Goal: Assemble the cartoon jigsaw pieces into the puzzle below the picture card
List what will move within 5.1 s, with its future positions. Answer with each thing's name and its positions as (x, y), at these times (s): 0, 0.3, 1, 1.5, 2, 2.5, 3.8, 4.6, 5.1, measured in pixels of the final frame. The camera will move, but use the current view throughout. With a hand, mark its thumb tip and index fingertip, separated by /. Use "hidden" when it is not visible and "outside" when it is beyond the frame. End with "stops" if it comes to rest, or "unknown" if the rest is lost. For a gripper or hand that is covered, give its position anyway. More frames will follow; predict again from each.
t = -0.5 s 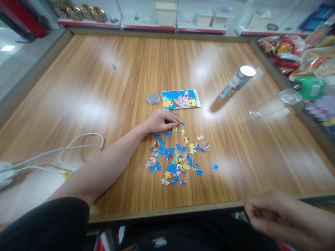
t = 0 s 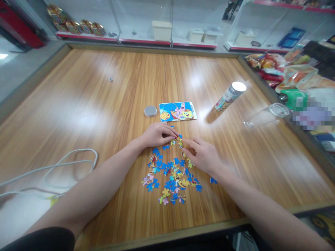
yellow jigsaw piece with dark markings: (184, 150) (184, 150) (184, 150) (184, 150) (186, 149) (184, 150) (185, 148) (182, 157) (182, 157)
right hand: (185, 148)/(183, 140) (184, 148)/(182, 143) (190, 153)/(189, 148) (192, 147)/(188, 142) (193, 149)/(191, 146) (188, 151)/(183, 149) (189, 146)/(187, 145) (180, 185)/(177, 181) (208, 156)/(211, 159)

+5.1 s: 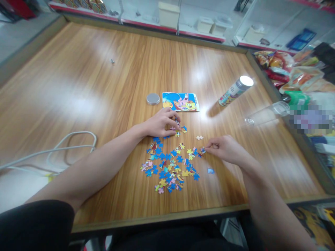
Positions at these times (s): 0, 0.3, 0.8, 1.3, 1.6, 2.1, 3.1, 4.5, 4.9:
yellow cartoon face jigsaw piece: hidden hidden hidden hidden hidden hidden (173, 173) (181, 129) (182, 130)
right hand: (207, 148)/(209, 151) (197, 157)/(197, 159) (187, 152)/(184, 146) (191, 157)/(188, 157) (188, 158)/(184, 156) (177, 172)/(171, 166) (174, 176)/(177, 175) (185, 132)/(182, 132) (183, 134)/(182, 138)

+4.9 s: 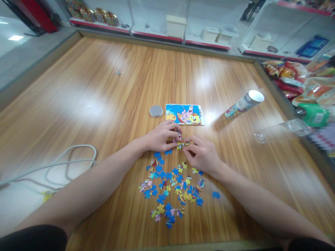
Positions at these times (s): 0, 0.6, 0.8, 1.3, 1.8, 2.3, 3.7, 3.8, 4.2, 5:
left hand: (179, 145)/(179, 143) (179, 145)/(179, 144) (180, 145)/(178, 144) (180, 146)/(180, 145) (180, 146)/(179, 145) (180, 145)/(180, 145) (180, 145)/(180, 145) (180, 145)/(180, 145) (179, 144)/(180, 144) (178, 139)/(182, 137)
right hand: (186, 149)/(185, 153) (184, 149)/(182, 148) (183, 149)/(181, 144) (183, 148)/(181, 145) (181, 149)/(182, 147) (193, 148)/(186, 149) (190, 153)/(184, 150) (190, 152)/(185, 150) (193, 145)/(186, 144) (190, 143)/(187, 139)

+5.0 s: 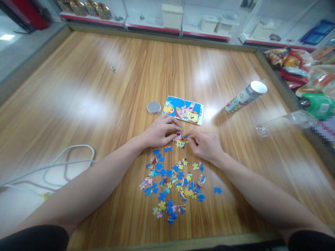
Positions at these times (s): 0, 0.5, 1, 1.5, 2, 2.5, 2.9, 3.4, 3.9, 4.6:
yellow jigsaw piece with dark markings: (185, 162) (185, 162) (185, 162) (184, 162) (185, 155) (186, 148) (185, 148) (184, 151) (184, 149) (184, 148)
left hand: (177, 136)/(181, 133) (161, 129)/(164, 134) (161, 131)/(162, 136) (167, 135)/(167, 141) (174, 137)/(182, 138) (181, 148)/(180, 142) (182, 148)/(181, 141) (182, 148)/(187, 145) (182, 147)/(187, 146) (179, 145)/(184, 146)
right hand: (190, 139)/(187, 135) (202, 132)/(200, 132) (199, 135)/(197, 136) (187, 160)/(192, 160) (188, 156)/(185, 152) (190, 149)/(187, 147) (190, 152)/(190, 155) (191, 159)/(189, 154) (187, 151)/(190, 156) (188, 152)/(189, 155)

